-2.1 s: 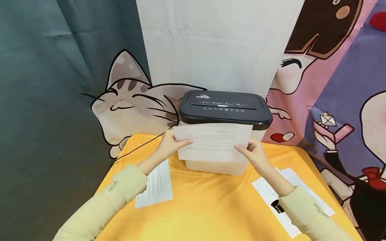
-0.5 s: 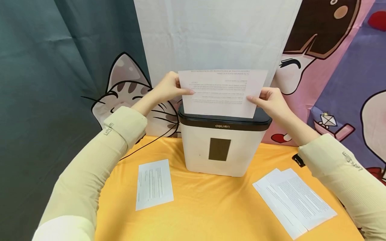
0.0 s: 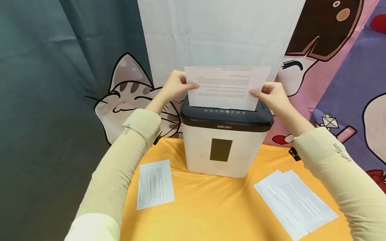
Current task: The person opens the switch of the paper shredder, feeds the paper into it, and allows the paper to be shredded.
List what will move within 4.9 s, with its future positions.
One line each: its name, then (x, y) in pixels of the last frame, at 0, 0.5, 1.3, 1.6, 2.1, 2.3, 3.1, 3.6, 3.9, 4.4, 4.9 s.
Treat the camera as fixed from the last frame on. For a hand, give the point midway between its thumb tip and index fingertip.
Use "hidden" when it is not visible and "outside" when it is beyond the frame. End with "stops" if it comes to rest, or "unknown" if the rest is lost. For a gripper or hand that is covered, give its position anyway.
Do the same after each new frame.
printed white paper sheet: (225, 88) (226, 91) (226, 96) (226, 97) (226, 99) (226, 100) (225, 104) (225, 108) hidden hidden hidden
left hand: (199, 83) (202, 85) (204, 91) (203, 94) (202, 98) (202, 98) (201, 101) (202, 102) (202, 103) (199, 109) (188, 116)
right hand: (249, 88) (250, 91) (250, 93) (250, 94) (250, 97) (249, 98) (249, 103) (246, 104) (246, 104) (243, 108) (233, 124)

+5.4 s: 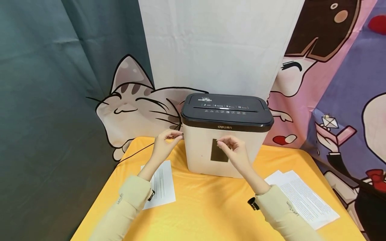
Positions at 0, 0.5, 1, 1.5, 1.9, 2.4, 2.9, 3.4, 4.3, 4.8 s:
printed white paper sheet: (157, 185) (157, 185) (157, 185) (158, 184) (157, 185) (158, 184) (158, 182) (157, 187) (175, 193) (182, 193)
left hand: (181, 135) (163, 159) (154, 177) (146, 180) (143, 185) (143, 186) (142, 183) (147, 183) (170, 182) (179, 183)
right hand: (218, 142) (203, 157) (187, 174) (177, 185) (174, 187) (174, 189) (179, 184) (185, 179) (189, 181) (191, 187)

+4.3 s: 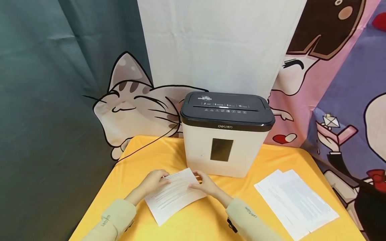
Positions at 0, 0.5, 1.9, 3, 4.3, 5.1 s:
printed white paper sheet: (175, 195) (181, 195) (195, 184) (208, 168) (219, 131) (225, 98)
left hand: (169, 182) (179, 183) (180, 181) (190, 162) (196, 123) (202, 89)
right hand: (188, 181) (191, 187) (209, 179) (222, 165) (237, 131) (245, 96)

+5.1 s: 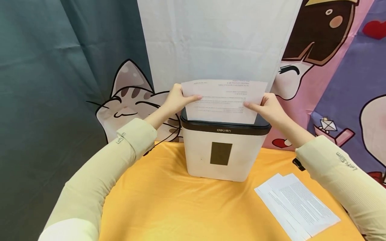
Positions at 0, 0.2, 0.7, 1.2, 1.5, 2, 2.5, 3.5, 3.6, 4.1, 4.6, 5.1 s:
left hand: (201, 93) (203, 89) (204, 87) (204, 90) (206, 90) (204, 96) (202, 100) (203, 103) (204, 104) (203, 106) (202, 110) (202, 118)
right hand: (242, 99) (243, 96) (242, 92) (243, 95) (245, 96) (245, 97) (245, 100) (243, 107) (243, 108) (248, 106) (260, 110) (278, 117)

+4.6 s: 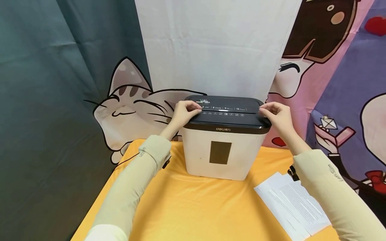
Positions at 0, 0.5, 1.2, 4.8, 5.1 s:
printed white paper sheet: (301, 202) (301, 202) (301, 202) (289, 199) (280, 194)
left hand: (201, 109) (201, 118) (216, 143) (255, 191) (257, 190)
right hand: (260, 109) (278, 116) (305, 138) (323, 200) unknown

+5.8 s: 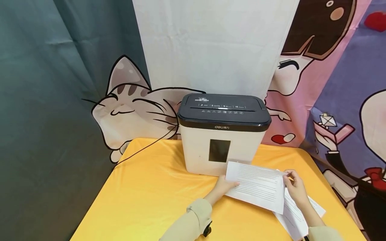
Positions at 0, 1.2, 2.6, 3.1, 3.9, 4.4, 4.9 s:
printed white paper sheet: (256, 187) (227, 173) (217, 150) (220, 133) (226, 97) (225, 84) (226, 87)
left hand: (238, 183) (208, 174) (193, 152) (190, 135) (194, 98) (194, 86) (191, 92)
right hand: (285, 176) (249, 170) (249, 150) (255, 134) (262, 96) (257, 85) (257, 88)

